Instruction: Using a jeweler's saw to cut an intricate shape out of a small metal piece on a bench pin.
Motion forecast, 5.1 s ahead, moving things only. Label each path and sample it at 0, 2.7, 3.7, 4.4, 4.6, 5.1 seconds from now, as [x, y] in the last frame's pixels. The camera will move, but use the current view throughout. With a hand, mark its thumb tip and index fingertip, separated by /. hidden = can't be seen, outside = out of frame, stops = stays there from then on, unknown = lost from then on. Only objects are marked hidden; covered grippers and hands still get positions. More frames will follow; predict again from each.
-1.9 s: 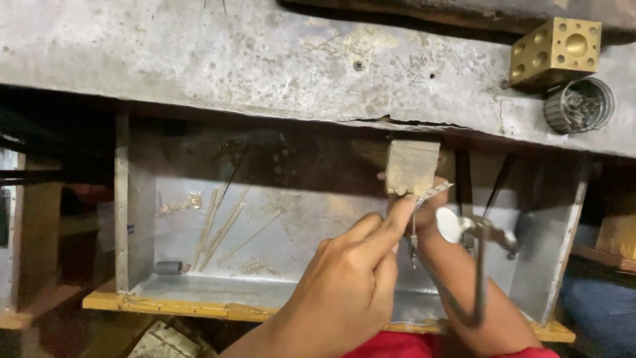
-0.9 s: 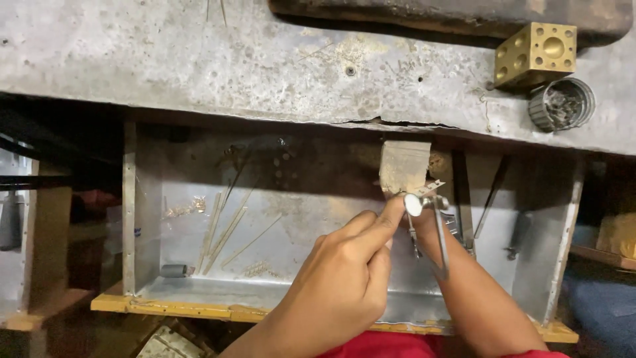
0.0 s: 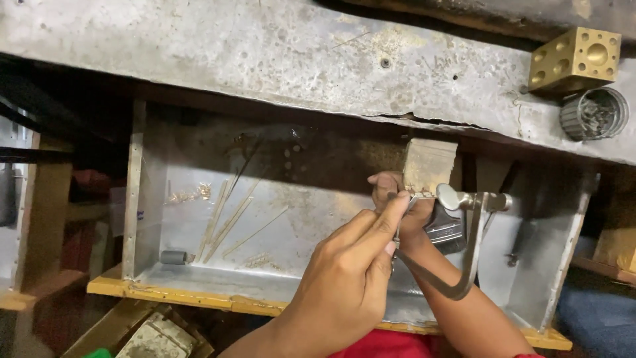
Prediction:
jeweler's saw: [472, 244] [483, 235] [468, 220] [451, 228] [452, 230] [453, 235]
small pierced metal strip: [421, 195] [432, 195] [439, 207] [440, 201] [439, 199] [435, 192]
left hand: [385, 248]/[406, 193] [404, 247]/[426, 194] [413, 257]/[437, 201] [413, 247]/[434, 195] [411, 248]/[433, 193] [411, 246]/[434, 190]
right hand: [384, 175]/[374, 183] [390, 173]/[387, 187] [417, 180]/[409, 179] [401, 189]/[400, 184] [388, 192]/[399, 194] [422, 188]/[392, 180]

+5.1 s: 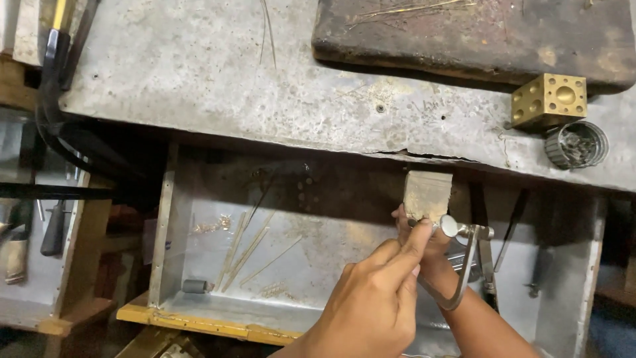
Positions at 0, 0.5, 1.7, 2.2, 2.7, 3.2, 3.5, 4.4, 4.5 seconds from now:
jeweler's saw: [466, 266] [491, 273] [474, 277] [454, 259] [485, 289] [466, 269] [470, 268] [460, 266] [491, 287]
small pierced metal strip: [429, 224] [438, 228] [442, 227] [426, 227] [443, 228] [429, 231] [431, 230] [416, 226] [435, 230]
right hand: [432, 219]/[401, 212] [431, 222]/[406, 211] [406, 212]/[403, 211] [394, 212]/[395, 215] [406, 216]/[399, 208] [427, 220]/[395, 212] [422, 225]/[400, 211] [410, 208]/[411, 216] [418, 214]/[404, 213]

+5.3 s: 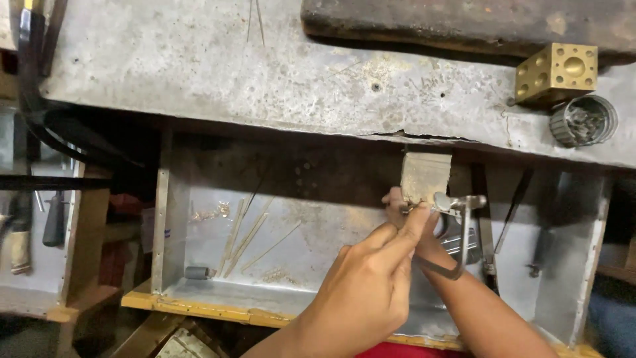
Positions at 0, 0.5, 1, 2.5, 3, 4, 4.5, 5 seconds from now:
jeweler's saw: [464, 239] [472, 262] [455, 244] [456, 249] outside outside [541, 250] [470, 253]
small pierced metal strip: [421, 206] [435, 211] hidden [445, 217] [524, 199] [554, 173] [470, 217] [429, 210]
small steel rod tool: hidden hidden hidden hidden [414, 231] [406, 231] [429, 234] hidden
left hand: [404, 259]/[426, 205] [399, 260]/[427, 206] [400, 259]/[424, 208] [399, 256]/[426, 209] [402, 272]/[411, 214] [397, 267]/[406, 218] [413, 274]/[424, 219] [401, 262]/[425, 213]
right hand: [418, 200]/[408, 189] [397, 193]/[406, 199] [394, 190]/[394, 203] [393, 198]/[393, 198] [446, 202]/[426, 224] [485, 201]/[469, 228] [422, 209]/[413, 224] [418, 209]/[409, 208]

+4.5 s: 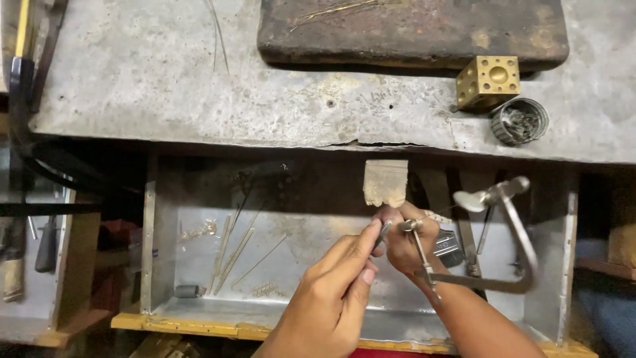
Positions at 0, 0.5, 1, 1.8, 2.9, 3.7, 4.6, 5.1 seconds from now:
jeweler's saw: [502, 244] [452, 254] [449, 255] [450, 252] [444, 255] [463, 263] [446, 257] [441, 247]
small pierced metal strip: [436, 217] [383, 211] [380, 210] [383, 210] [384, 209] [391, 209] [382, 211] [380, 207]
left hand: [369, 272]/[378, 220] [361, 262]/[379, 214] [360, 258]/[380, 209] stops
right hand: [390, 212]/[385, 228] [399, 214]/[391, 214] [399, 209]/[387, 212] [394, 210]/[381, 210] [392, 208]/[375, 207] [380, 202]/[379, 208] [396, 201]/[378, 204] [380, 204]/[376, 203]

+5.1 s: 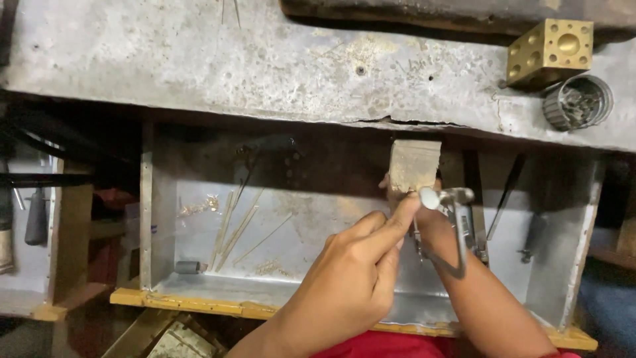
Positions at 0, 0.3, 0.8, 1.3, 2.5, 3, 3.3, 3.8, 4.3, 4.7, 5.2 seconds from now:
jeweler's saw: [458, 234] [472, 247] [442, 225] [458, 255] [432, 225] [442, 239] [435, 226] [449, 252] [430, 224] [425, 221] [437, 231]
right hand: [395, 186]/[391, 185] [391, 182]/[389, 185] [385, 188]/[384, 190] [388, 190]/[387, 185] [385, 191]/[377, 188] [386, 184]/[386, 183] [384, 188]/[382, 189] [389, 188]/[388, 181] stops

